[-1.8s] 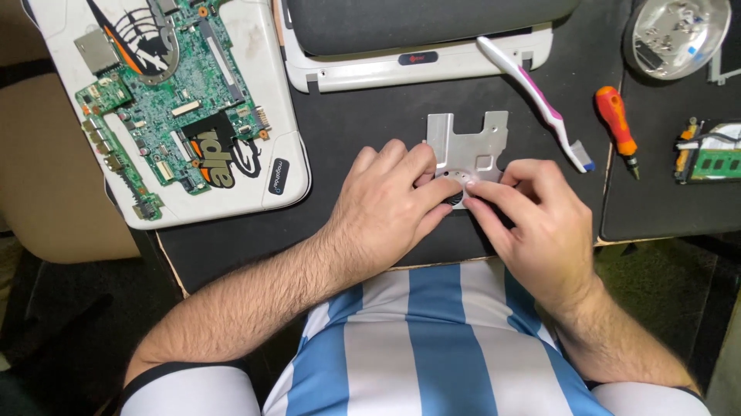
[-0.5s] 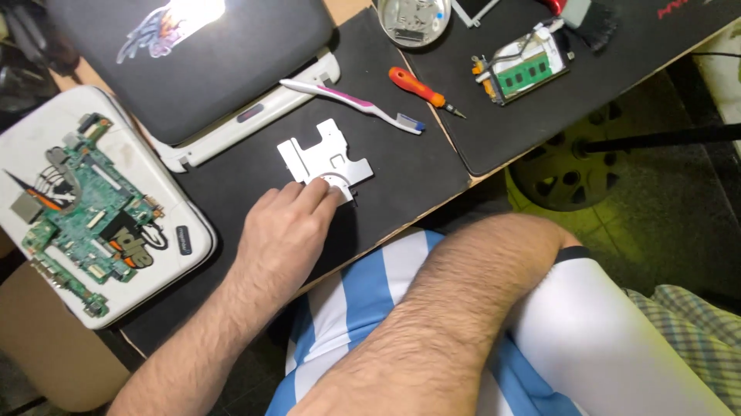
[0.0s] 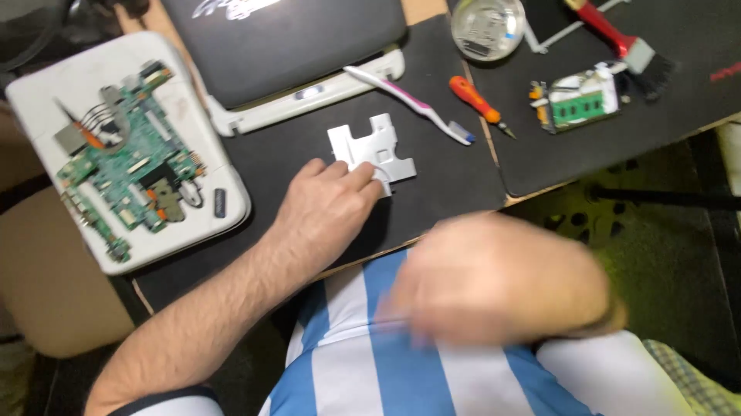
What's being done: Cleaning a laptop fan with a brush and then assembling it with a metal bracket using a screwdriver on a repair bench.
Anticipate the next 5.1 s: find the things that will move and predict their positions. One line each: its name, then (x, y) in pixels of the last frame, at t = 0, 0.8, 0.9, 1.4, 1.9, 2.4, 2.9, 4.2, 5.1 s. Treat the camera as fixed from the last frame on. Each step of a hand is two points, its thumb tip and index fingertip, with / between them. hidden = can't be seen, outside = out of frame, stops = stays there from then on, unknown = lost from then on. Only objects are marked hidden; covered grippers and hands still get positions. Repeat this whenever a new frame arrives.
orange and red screwdriver: (478, 104) (478, 104) (478, 104) (582, 43) (535, 12) (486, 76) (547, 89) (520, 93) (545, 98)
round metal screw dish: (487, 27) (487, 27) (487, 27) (487, 27) (487, 21) (455, 81) (450, 89) stops
small black rectangular part: (478, 49) (478, 49) (478, 49) (478, 49) (478, 49) (437, 87) (423, 28) stops
left hand: (352, 192)/(358, 204) (357, 184)/(369, 187) (374, 193)/(373, 188) (376, 193)/(378, 184) (378, 196)/(376, 180) (378, 196)/(375, 181) (368, 186)/(377, 177) (375, 195)/(379, 185) (375, 195)/(379, 185)
right hand: (413, 334)/(390, 323) (487, 103)/(496, 85) (481, 113)/(489, 85) (566, 51)/(580, 43) (491, 50)/outside (447, 119)/(478, 60) (536, 83)/(527, 95) (493, 79)/(507, 88) (536, 106)/(517, 109)

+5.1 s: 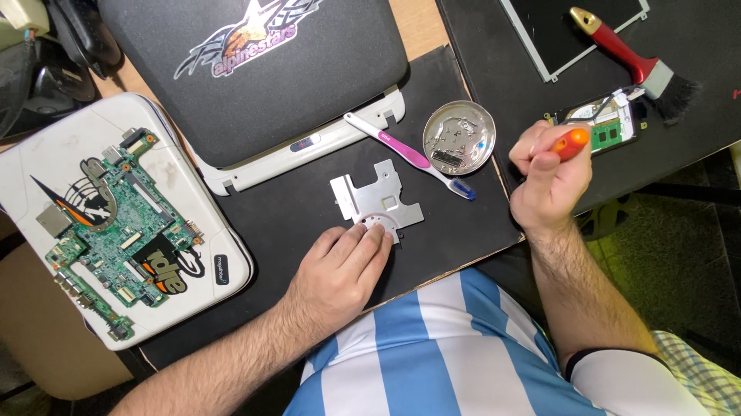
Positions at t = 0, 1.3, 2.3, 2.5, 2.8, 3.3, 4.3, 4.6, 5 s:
orange and red screwdriver: (564, 147) (506, 155) (502, 162) (493, 165) (509, 161) (509, 155) (517, 145) (507, 146) (494, 155)
right hand: (555, 157)/(531, 151) (490, 171)/(488, 167) (482, 178)/(483, 171) (476, 184)/(481, 175) (493, 182)/(488, 167) (490, 175)/(491, 164) (496, 158)/(496, 156) (488, 161)/(493, 156) (475, 173)/(483, 163)

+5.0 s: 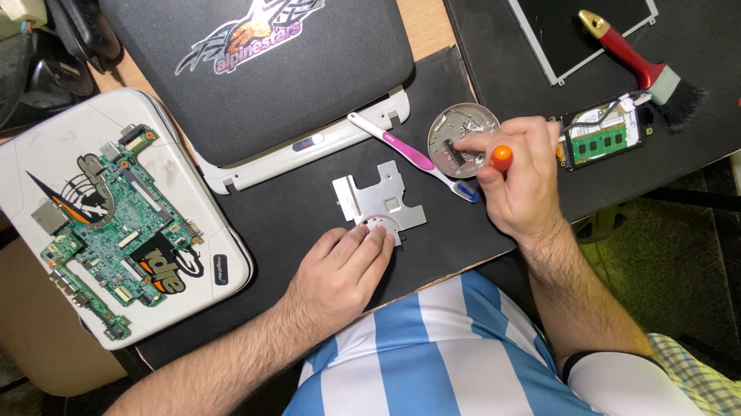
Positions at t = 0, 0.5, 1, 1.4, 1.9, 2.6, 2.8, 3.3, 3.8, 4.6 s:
orange and red screwdriver: (500, 159) (526, 157) (530, 150) (520, 151) (523, 151) (564, 135) (552, 143) (508, 210) (456, 268) (557, 152)
left hand: (387, 254)/(388, 241) (388, 253)/(390, 240) (388, 252)/(389, 240) (388, 254)/(390, 239) (389, 255)/(390, 241) (377, 249)/(387, 239) (375, 251)/(387, 240) (393, 232)/(395, 222) (404, 232)/(400, 226) (385, 224)/(392, 232)
right hand: (481, 178)/(488, 167) (507, 170)/(504, 160) (499, 136)/(523, 142) (488, 134)/(509, 142) (491, 136)/(512, 144) (536, 125)/(561, 123) (527, 136)/(550, 132) (475, 204)/(504, 200) (425, 259)/(444, 258) (525, 141)/(537, 133)

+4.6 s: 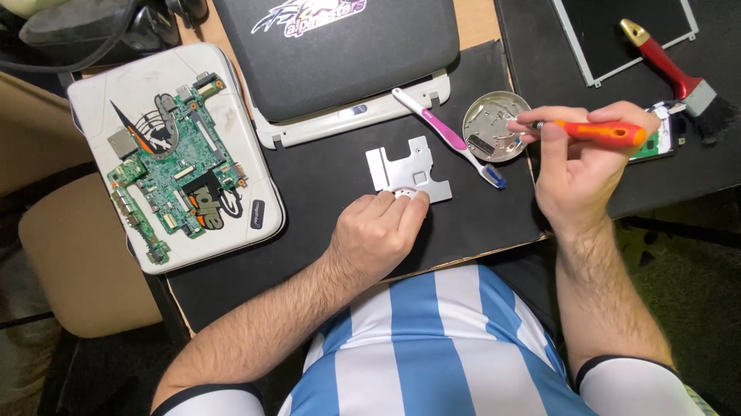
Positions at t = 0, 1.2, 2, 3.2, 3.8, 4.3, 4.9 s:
orange and red screwdriver: (585, 132) (485, 192) (485, 196) (492, 199) stops
left hand: (412, 191)/(417, 199) (419, 202)/(417, 200) (418, 201)/(418, 199) (408, 216)/(403, 216) (401, 217)/(403, 214) (396, 221)/(402, 211) (396, 230)/(403, 208)
right hand: (555, 118)/(568, 114) (460, 190)/(478, 183) (456, 192)/(478, 187) (472, 196)/(496, 187) (476, 197)/(498, 191) stops

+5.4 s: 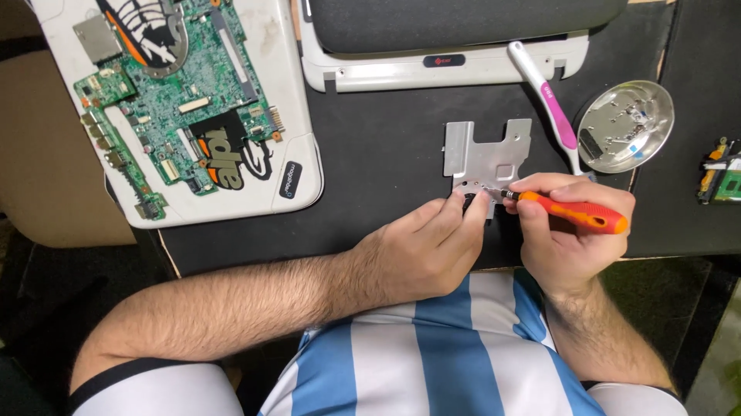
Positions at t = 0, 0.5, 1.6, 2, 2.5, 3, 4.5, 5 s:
right hand: (525, 198)/(564, 194) (520, 198)/(557, 193) (518, 203)/(555, 196) (514, 201)/(550, 197) (515, 199)/(551, 195) (502, 196)/(535, 196) (546, 190)/(543, 228) (574, 202)/(539, 217)

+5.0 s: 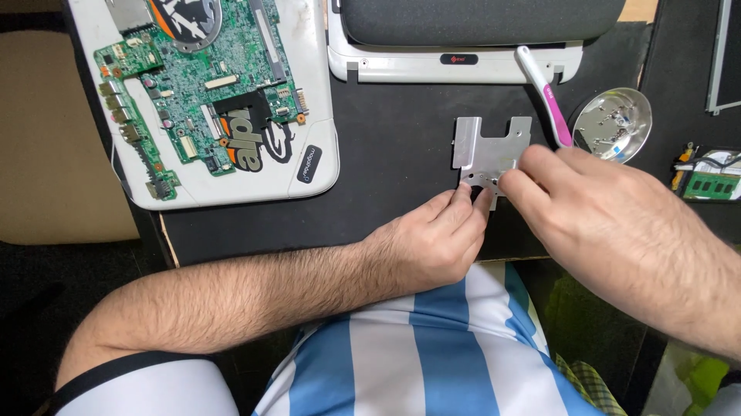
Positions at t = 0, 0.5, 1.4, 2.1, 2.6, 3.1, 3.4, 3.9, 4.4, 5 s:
orange and red screwdriver: hidden hidden hidden (503, 185) (499, 185) (502, 182) hidden hidden hidden (638, 211)
left hand: (477, 227)/(493, 199) (480, 228)/(493, 200) (475, 225)/(488, 204) (478, 225)/(488, 203) (478, 230)/(489, 200) (476, 226)/(487, 204) (476, 226)/(489, 204) (474, 223)/(489, 204) (477, 223)/(491, 208) (490, 215)/(486, 209)
right hand: (572, 192)/(541, 205) (518, 183)/(562, 201) (558, 191)/(541, 210) (510, 189)/(545, 197) (531, 183)/(542, 210) (509, 196)/(549, 198) (553, 188)/(542, 204) (545, 189)/(542, 199) (506, 177)/(543, 175) (626, 201)/(643, 194)

